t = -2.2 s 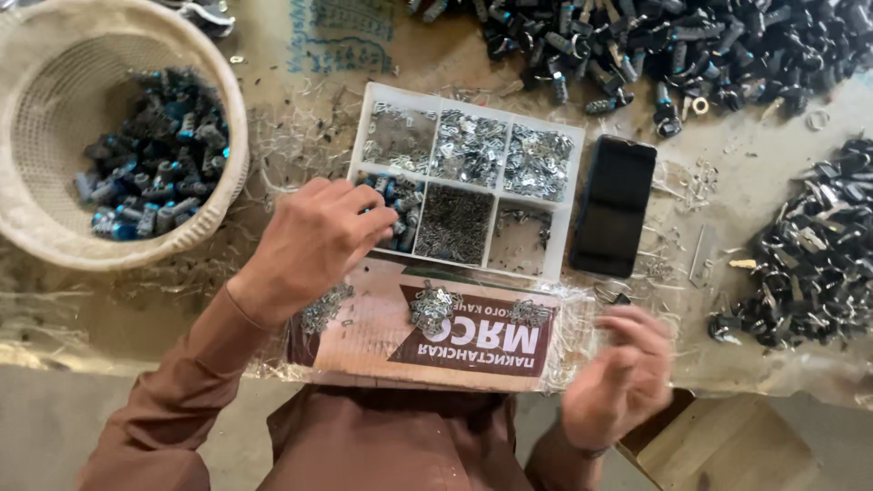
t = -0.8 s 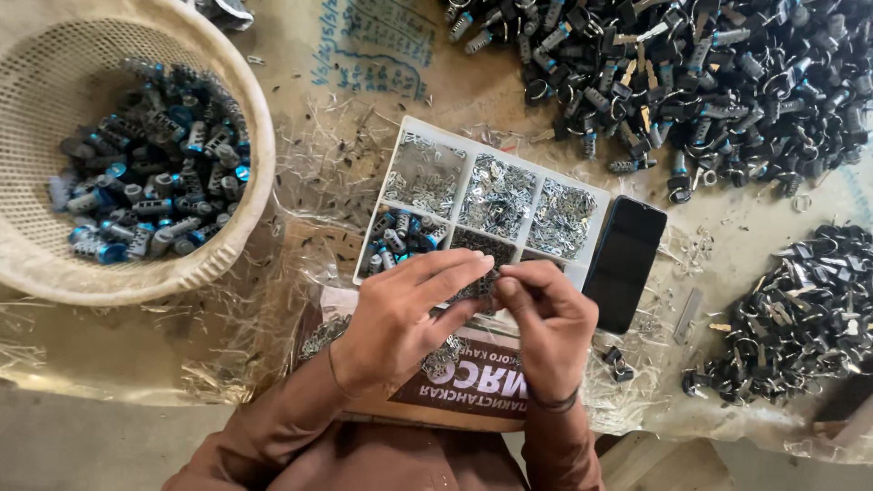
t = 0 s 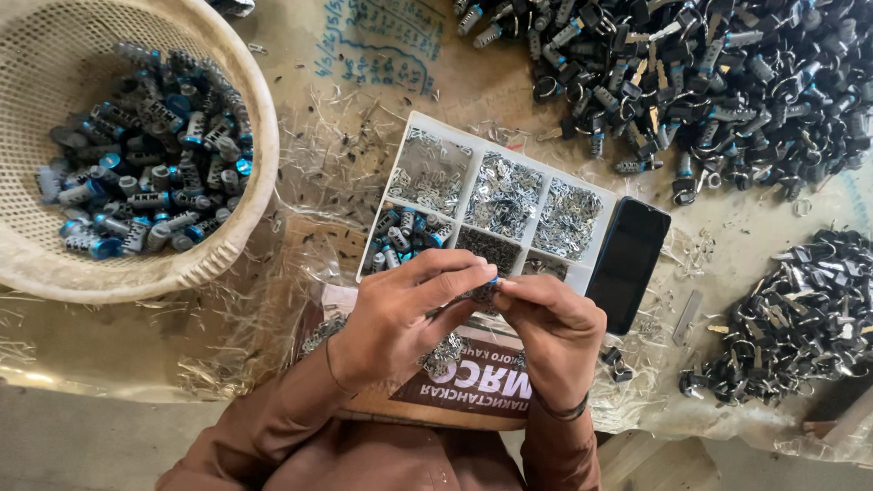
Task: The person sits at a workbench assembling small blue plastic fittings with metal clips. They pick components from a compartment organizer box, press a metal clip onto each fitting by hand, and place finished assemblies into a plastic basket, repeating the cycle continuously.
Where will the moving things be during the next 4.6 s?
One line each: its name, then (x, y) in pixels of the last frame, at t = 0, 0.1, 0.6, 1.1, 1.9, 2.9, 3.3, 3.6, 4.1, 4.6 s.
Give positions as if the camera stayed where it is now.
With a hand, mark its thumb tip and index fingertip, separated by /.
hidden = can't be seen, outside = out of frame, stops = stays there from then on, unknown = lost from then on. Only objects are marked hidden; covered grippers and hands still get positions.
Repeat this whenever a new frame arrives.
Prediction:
grey slotted cylinder fitting with blue cap: (487, 288) (486, 289) (489, 299) (471, 272) (478, 290) (471, 282) (471, 282) (471, 283) (476, 292) (476, 301)
left hand: (472, 306)/(489, 267) (467, 305)/(491, 270) (470, 313)/(490, 284) (472, 289)/(469, 250) (462, 301)/(485, 269) (466, 299)/(467, 262) (471, 302)/(467, 259) (470, 301)/(469, 260) (471, 313)/(476, 268) (470, 318)/(477, 282)
right hand: (498, 301)/(505, 285) (500, 301)/(519, 262) (492, 303)/(503, 260) (486, 263)/(490, 258) (490, 289)/(496, 280) (499, 283)/(504, 278) (491, 280)/(498, 268) (494, 290)/(501, 275) (501, 299)/(505, 286) (498, 308)/(503, 293)

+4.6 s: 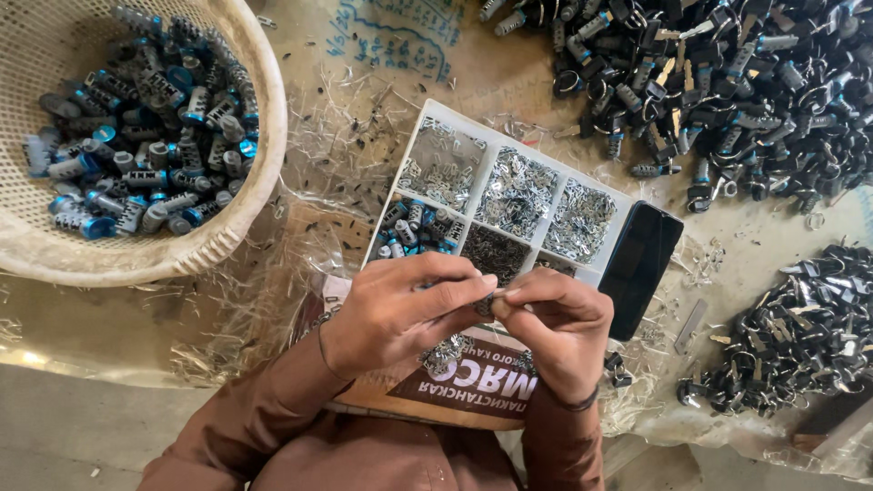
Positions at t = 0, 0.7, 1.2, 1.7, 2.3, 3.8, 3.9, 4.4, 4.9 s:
grey slotted cylinder fitting with blue cap: (486, 303) (486, 295) (485, 298) (492, 308) (478, 272) (479, 289) stops
left hand: (477, 320)/(489, 284) (475, 318)/(484, 273) (479, 320)/(484, 276) (481, 325)/(495, 293) (477, 294)/(482, 247) (472, 300)/(494, 263) (472, 294)/(491, 260) stops
right hand: (504, 309)/(511, 295) (512, 298)/(524, 288) (504, 300)/(513, 288) (497, 309)/(505, 295) (502, 265)/(510, 254) (490, 286)/(499, 281) (495, 283)/(500, 279) (497, 289)/(507, 278) (494, 293)/(511, 267)

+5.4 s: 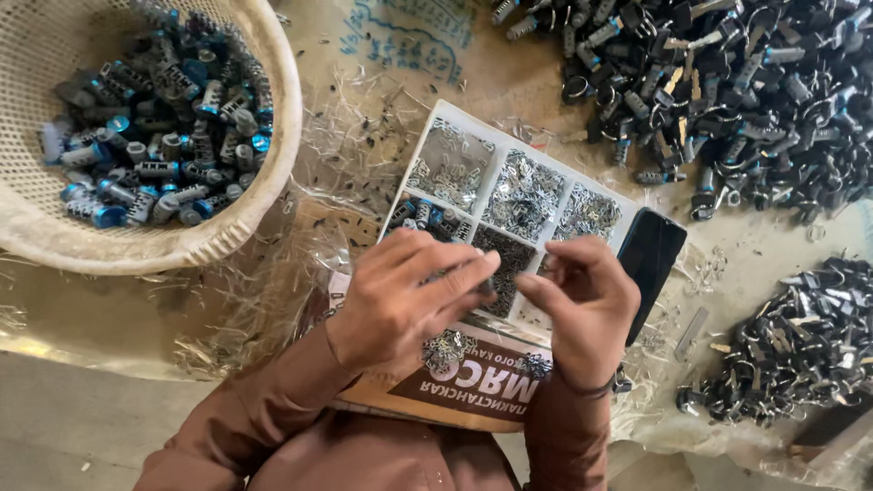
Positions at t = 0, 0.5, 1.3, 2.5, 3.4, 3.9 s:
grey slotted cylinder fitting with blue cap: (484, 285) (485, 278) (490, 293) (483, 295) (383, 308) (308, 318)
left hand: (485, 300)/(495, 258) (479, 292)/(490, 250) (483, 307)/(494, 265) (471, 302)/(492, 267) (463, 310)/(496, 284) (332, 339)/(283, 294)
right hand: (518, 271)/(543, 243) (500, 285)/(509, 281) (506, 293)/(514, 286) (495, 300)/(502, 289) (475, 312)/(495, 276) (365, 427)/(374, 388)

